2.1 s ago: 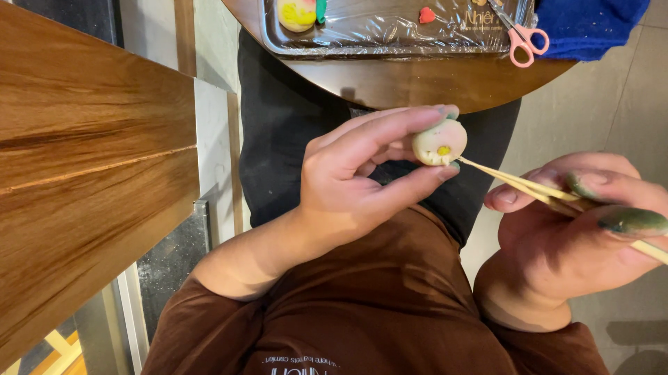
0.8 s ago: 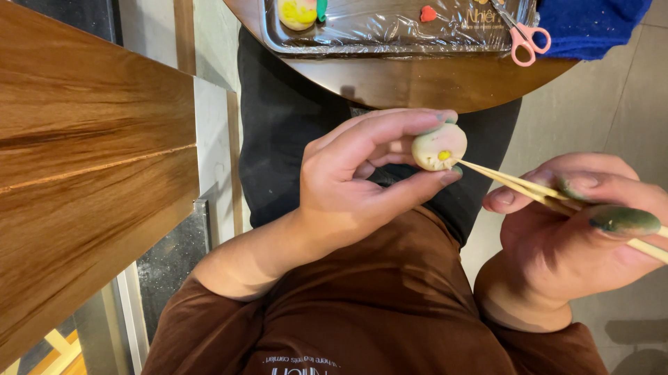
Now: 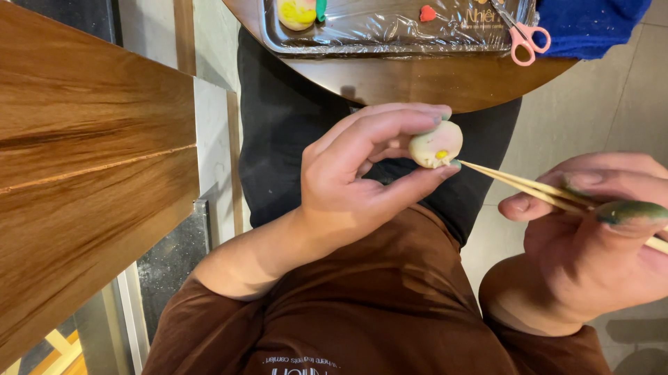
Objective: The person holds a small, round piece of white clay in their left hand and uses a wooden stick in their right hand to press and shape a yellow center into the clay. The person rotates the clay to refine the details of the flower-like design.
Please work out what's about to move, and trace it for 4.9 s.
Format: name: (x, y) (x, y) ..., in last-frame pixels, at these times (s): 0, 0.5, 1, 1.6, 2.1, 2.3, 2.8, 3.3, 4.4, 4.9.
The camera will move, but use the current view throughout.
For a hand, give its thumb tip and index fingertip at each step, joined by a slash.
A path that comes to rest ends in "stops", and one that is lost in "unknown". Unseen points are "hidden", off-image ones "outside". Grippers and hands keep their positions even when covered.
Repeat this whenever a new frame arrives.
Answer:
white clay ball with yellow center: (436, 145) (435, 144) (436, 147) (434, 150) (434, 151) (436, 153) (437, 157) (438, 159) (439, 162) (434, 155)
left hand: (453, 170)/(434, 122) (454, 167)/(432, 123) (454, 169)/(431, 128) (454, 170)/(428, 130) (454, 173)/(429, 133) (454, 176)/(430, 134) (457, 184)/(432, 139) (458, 186)/(432, 144) (460, 186)/(435, 142) (453, 179)/(427, 136)
right hand: (635, 211)/(587, 187) (636, 214)/(581, 188) (637, 208)/(576, 183) (638, 206)/(576, 184) (628, 203)/(572, 183) (633, 208)/(576, 185) (635, 209)/(578, 186) (628, 207)/(575, 192) (637, 187)/(553, 207) (530, 167)/(583, 191)

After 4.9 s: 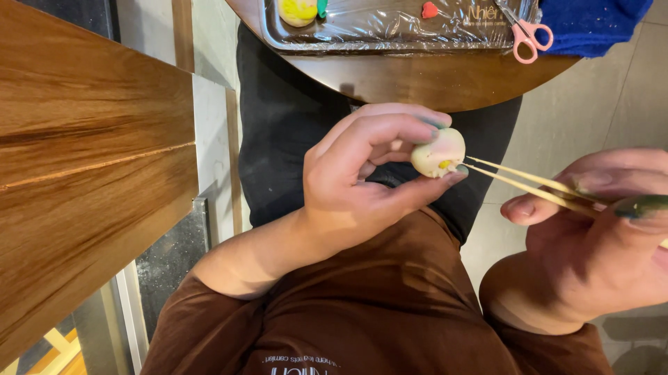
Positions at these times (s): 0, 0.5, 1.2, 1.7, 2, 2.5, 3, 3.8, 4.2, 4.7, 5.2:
white clay ball with yellow center: (438, 153) (437, 153) (421, 126) (458, 90) (494, 58) (523, 49) (527, 44) (485, 10) outside outside outside
pair of pointed wooden chopsticks: (584, 202) (577, 202) outside outside outside outside outside outside outside outside outside
left hand: (457, 178)/(432, 135) (456, 177)/(431, 134) (433, 157)/(422, 102) (465, 122)/(456, 63) (501, 92)/(495, 31) (527, 83)/(528, 22) (525, 76)/(535, 13) (489, 42)/outside (532, 37)/outside (535, 43)/outside (566, 45)/outside
right hand: (534, 166)/(587, 190) (618, 184)/(573, 204) outside outside outside outside outside outside outside (605, 70)/outside outside

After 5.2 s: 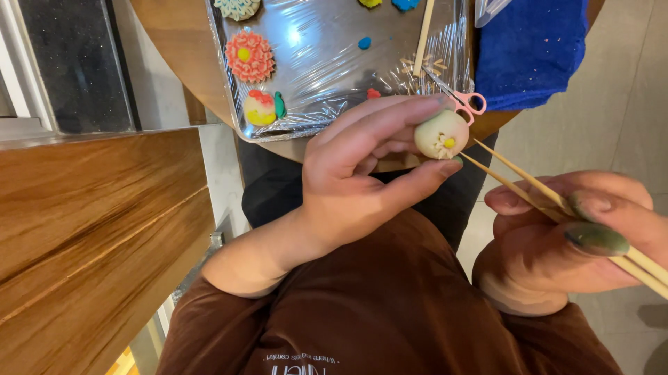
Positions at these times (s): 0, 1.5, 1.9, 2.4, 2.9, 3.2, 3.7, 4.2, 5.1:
white clay ball with yellow center: (441, 134) (430, 165) (428, 166) (426, 165) (402, 144) (406, 169) (476, 279) (465, 273) (342, 109)
pair of pointed wooden chopsticks: (572, 217) (562, 250) (559, 250) (562, 250) (560, 219) (555, 203) (481, 211) (468, 198) (486, 88)
left hand: (450, 166)/(435, 104) (442, 191)/(422, 136) (438, 192)/(421, 139) (439, 195)/(419, 138) (421, 172)/(390, 123) (423, 196)/(398, 144) (472, 303)/(480, 255) (463, 297)/(466, 248) (365, 130)/(324, 93)
right hand: (589, 226)/(597, 200) (556, 260)/(565, 227) (559, 265)/(557, 225) (528, 207)/(574, 228) (547, 192)/(529, 190) (477, 154)/(466, 177) (417, 210)/(397, 189) (416, 215)/(396, 197) (412, 78)/(420, 96)

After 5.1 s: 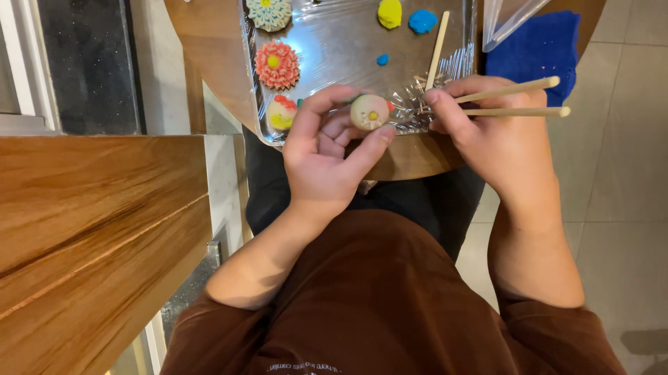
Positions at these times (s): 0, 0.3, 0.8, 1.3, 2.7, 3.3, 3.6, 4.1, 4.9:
white clay ball with yellow center: (369, 112) (381, 110) (420, 137) (428, 142) (428, 145) (429, 147) (429, 148) (431, 152) (436, 157)
pair of pointed wooden chopsticks: (499, 101) (550, 113) (555, 174) (561, 180) (551, 182) (554, 187) (554, 186) (557, 187) (563, 189)
left hand: (389, 134)/(353, 97) (398, 140)/(374, 91) (430, 162)/(413, 119) (437, 166)/(420, 123) (437, 166)/(422, 128) (439, 169)/(423, 131) (438, 171)/(423, 132) (439, 174)/(424, 136) (442, 180)/(430, 143)
right hand: (432, 89)/(436, 107) (479, 84)/(476, 99) (577, 150)/(536, 158) (590, 160)/(552, 163) (577, 169)/(547, 170) (585, 174)/(550, 173) (586, 171)/(549, 174) (596, 175)/(556, 171) (604, 172)/(557, 181)

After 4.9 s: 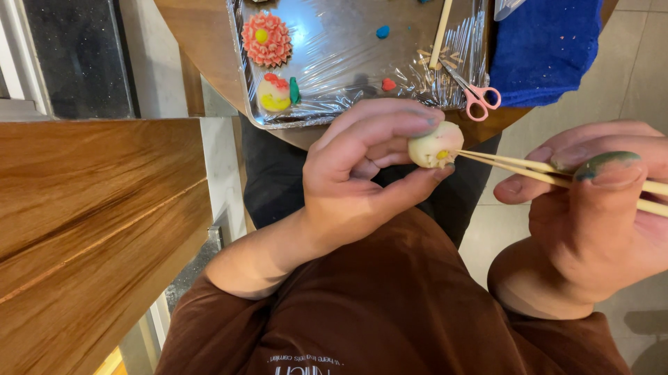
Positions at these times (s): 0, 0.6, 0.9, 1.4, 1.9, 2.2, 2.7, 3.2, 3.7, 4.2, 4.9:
white clay ball with yellow center: (436, 145) (436, 147) (433, 147) (430, 143) (423, 123) (430, 123) (432, 137) (427, 128) (427, 130) (427, 132) (422, 133)
pair of pointed wooden chopsticks: (579, 181) (579, 186) (580, 187) (578, 188) (593, 183) (593, 177) (578, 185) (563, 182) (558, 183) (553, 182) (571, 189)
left hand: (444, 169)/(430, 128) (442, 171)/(430, 130) (440, 169)/(428, 129) (439, 166)/(424, 125) (424, 158)/(419, 88) (426, 161)/(422, 92) (445, 168)/(432, 107) (442, 158)/(428, 95) (441, 163)/(425, 95) (441, 167)/(424, 98) (439, 165)/(423, 103)
right hand: (631, 163)/(573, 170) (631, 162)/(559, 188) (626, 169)/(569, 178) (630, 176)/(576, 178) (632, 160)/(590, 173) (645, 164)/(591, 169) (610, 159)/(582, 170) (613, 188)/(568, 168) (605, 189)/(567, 167) (595, 190)/(560, 168) (609, 185)/(588, 176)

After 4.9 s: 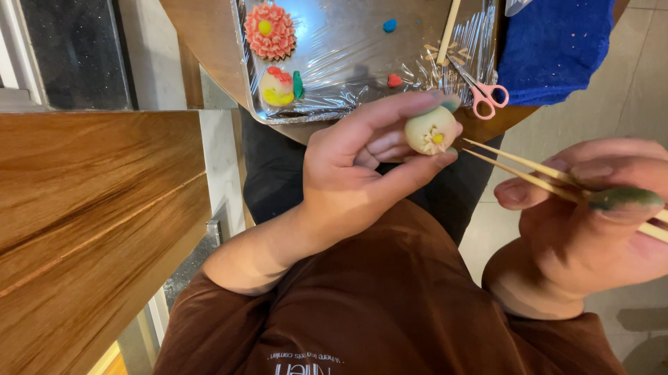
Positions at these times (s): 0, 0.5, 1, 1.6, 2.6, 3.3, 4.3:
white clay ball with yellow center: (430, 130) (425, 130) (428, 131) (428, 131) (426, 133) (429, 138) (431, 145)
pair of pointed wooden chopsticks: (582, 192) (574, 187) (568, 188) (563, 186) (560, 185) (562, 191) (568, 193)
left hand: (447, 164)/(432, 99) (442, 160)/(425, 107) (445, 162)/(430, 106) (446, 159)/(430, 106) (444, 159)/(428, 110) (446, 164)/(427, 115) (448, 172)/(431, 125)
right hand: (625, 189)/(600, 178) (635, 184)/(585, 170) (618, 192)/(578, 176) (608, 189)/(572, 171) (607, 188)/(570, 170) (613, 193)/(569, 177) (622, 196)/(575, 175)

